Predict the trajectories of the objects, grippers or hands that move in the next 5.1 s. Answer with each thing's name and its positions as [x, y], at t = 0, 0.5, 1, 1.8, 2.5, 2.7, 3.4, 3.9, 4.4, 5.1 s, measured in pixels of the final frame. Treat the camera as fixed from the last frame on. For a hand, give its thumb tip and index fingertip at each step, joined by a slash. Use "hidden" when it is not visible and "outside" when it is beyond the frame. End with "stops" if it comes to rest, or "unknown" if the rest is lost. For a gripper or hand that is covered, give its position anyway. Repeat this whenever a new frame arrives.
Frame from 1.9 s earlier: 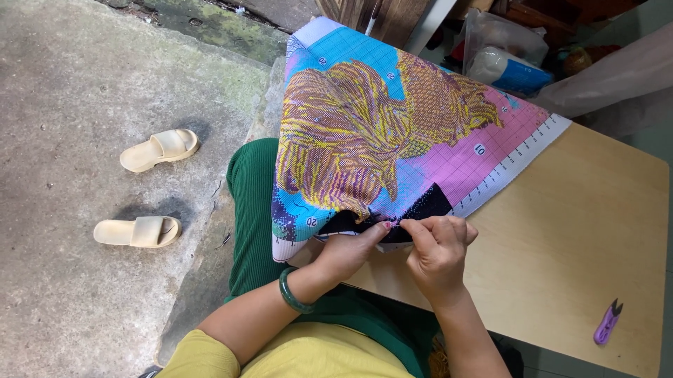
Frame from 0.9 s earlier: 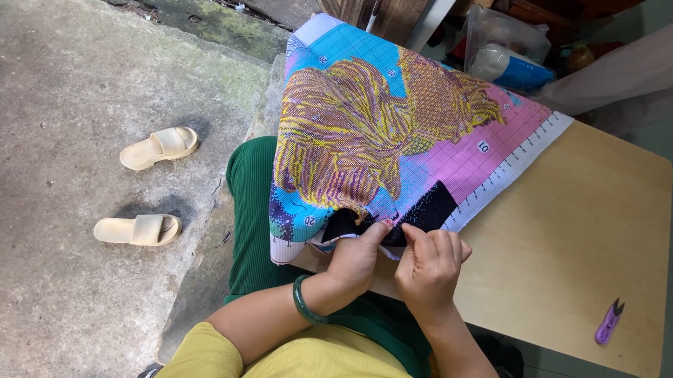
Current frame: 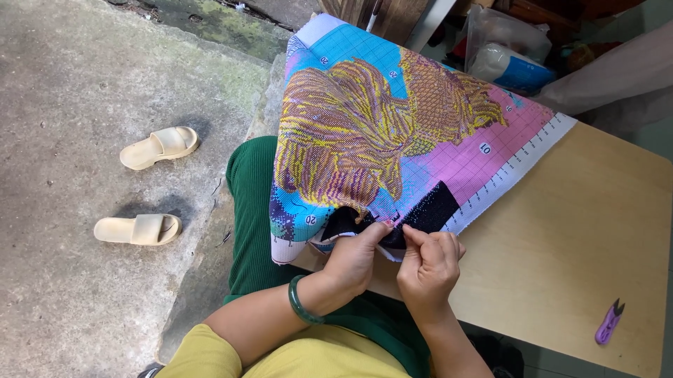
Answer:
sewing needle with thread: [401, 226] [402, 218] [390, 221] [395, 220] [400, 219] [405, 217] [412, 211] [420, 212] stops
left hand: [390, 223]/[389, 225] [391, 234]/[394, 230] [400, 222]/[393, 217] [406, 224]/[391, 222] [398, 224]/[389, 227] [401, 222]/[389, 223] [397, 217]/[387, 220] [400, 217]/[378, 215] [415, 202]/[383, 207] [410, 208]/[386, 200]
right hand: [413, 235]/[407, 228] [408, 229]/[406, 216] [396, 227]/[385, 218] [402, 213]/[406, 215] [410, 217]/[410, 216] [411, 215]/[414, 210] [414, 213]/[420, 200] [420, 213]/[422, 205] stops

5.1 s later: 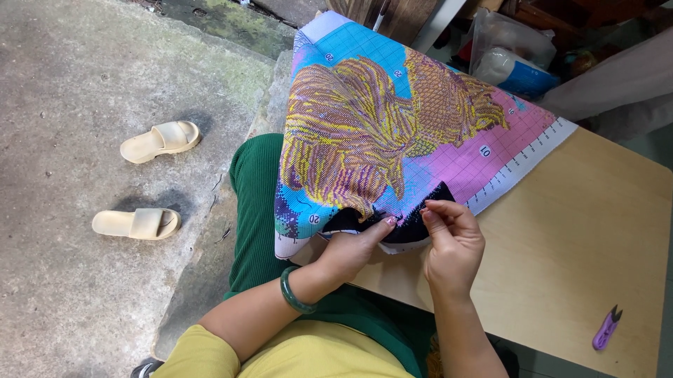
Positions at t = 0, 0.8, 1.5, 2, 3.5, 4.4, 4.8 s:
sewing needle with thread: [423, 208] [399, 220] stops
left hand: [414, 208]/[389, 199] [413, 206]/[386, 208] [408, 212]/[387, 211] [407, 218]/[386, 213] [407, 214]/[388, 219] [403, 226]/[393, 221] [404, 227]/[392, 228]
right hand: [426, 209]/[428, 205] [424, 220]/[403, 220] [416, 222]/[401, 224] [422, 228]/[406, 225] [415, 222]/[403, 225] [417, 221]/[403, 224] [411, 221]/[402, 225]

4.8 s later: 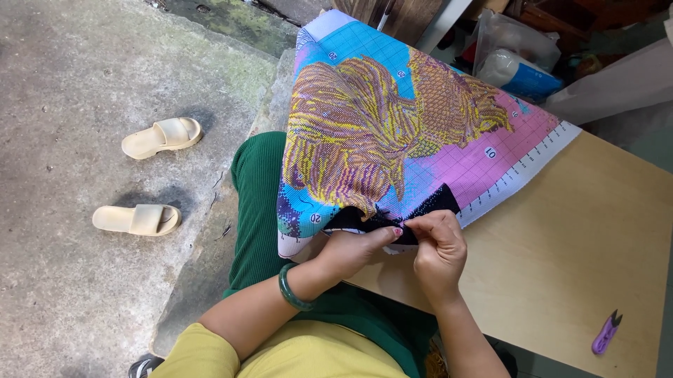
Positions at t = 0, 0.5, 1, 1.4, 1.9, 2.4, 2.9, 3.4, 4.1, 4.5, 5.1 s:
left hand: [407, 227]/[394, 228] [413, 223]/[398, 226] [416, 207]/[390, 207] [409, 214]/[388, 216] [412, 210]/[392, 205] [406, 212]/[392, 209] [416, 206]/[395, 205] [409, 208]/[395, 209] [408, 215]/[395, 207] [404, 221]/[394, 212] [401, 228]/[384, 223]
right hand: [414, 222]/[405, 225] [414, 220]/[404, 225] [416, 219]/[405, 224] [414, 220]/[403, 225] [419, 218]/[405, 225] [419, 220]/[405, 225] [418, 219]/[406, 224] [431, 224]/[407, 226] [432, 229]/[411, 228] [420, 224]/[409, 229] [423, 224]/[409, 228]

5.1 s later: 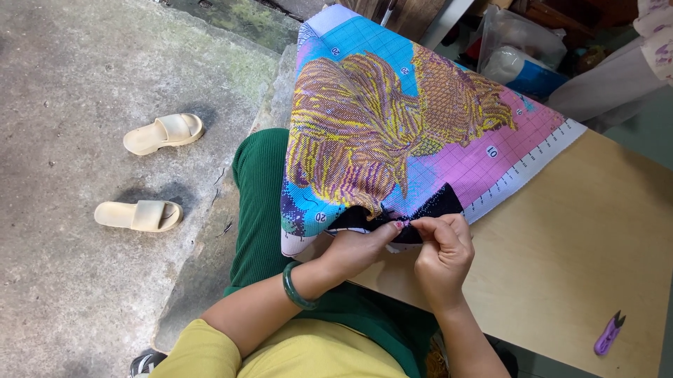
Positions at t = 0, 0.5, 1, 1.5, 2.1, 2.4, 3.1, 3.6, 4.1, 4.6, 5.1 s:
left hand: [403, 227]/[386, 221] [414, 224]/[402, 214] [411, 228]/[398, 223] [423, 215]/[403, 214] [416, 216]/[401, 210] [403, 221]/[405, 214] [403, 222]/[402, 224] [405, 222]/[388, 213] [405, 227]/[389, 223] [409, 224]/[385, 229] [413, 221]/[395, 219]
right hand: [425, 223]/[411, 226] [428, 224]/[410, 229] [433, 226]/[413, 228] [431, 226]/[414, 224] [436, 226]/[416, 225] [438, 236]/[418, 219] [425, 232]/[414, 225] [419, 221]/[411, 225] [418, 222]/[411, 226] [423, 221]/[411, 225] [432, 223]/[411, 225]

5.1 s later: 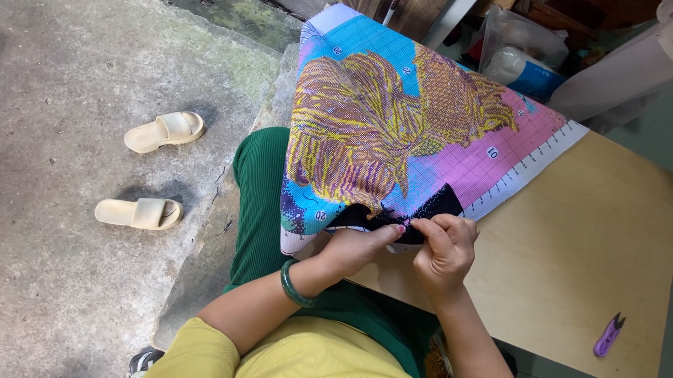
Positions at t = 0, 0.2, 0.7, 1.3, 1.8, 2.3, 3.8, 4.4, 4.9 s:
left hand: [415, 221]/[397, 219] [420, 216]/[399, 214] [410, 225]/[393, 224] [417, 216]/[404, 215] [419, 223]/[404, 220] [417, 222]/[404, 222] [413, 210]/[387, 211] [417, 199]/[390, 200] [415, 201]/[390, 205]

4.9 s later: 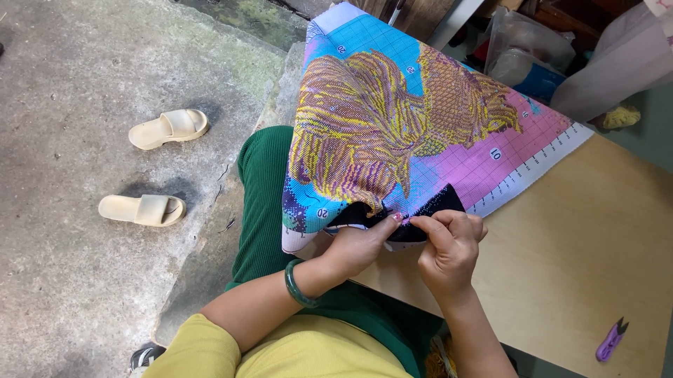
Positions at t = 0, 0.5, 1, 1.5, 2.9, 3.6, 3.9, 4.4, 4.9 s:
sewing needle with thread: [408, 219] [410, 218] [419, 214] [409, 203] [407, 220] stops
right hand: [436, 222]/[412, 221] [436, 222]/[415, 222] [429, 215]/[422, 216] [417, 202]/[410, 204] [435, 221]/[412, 219] stops

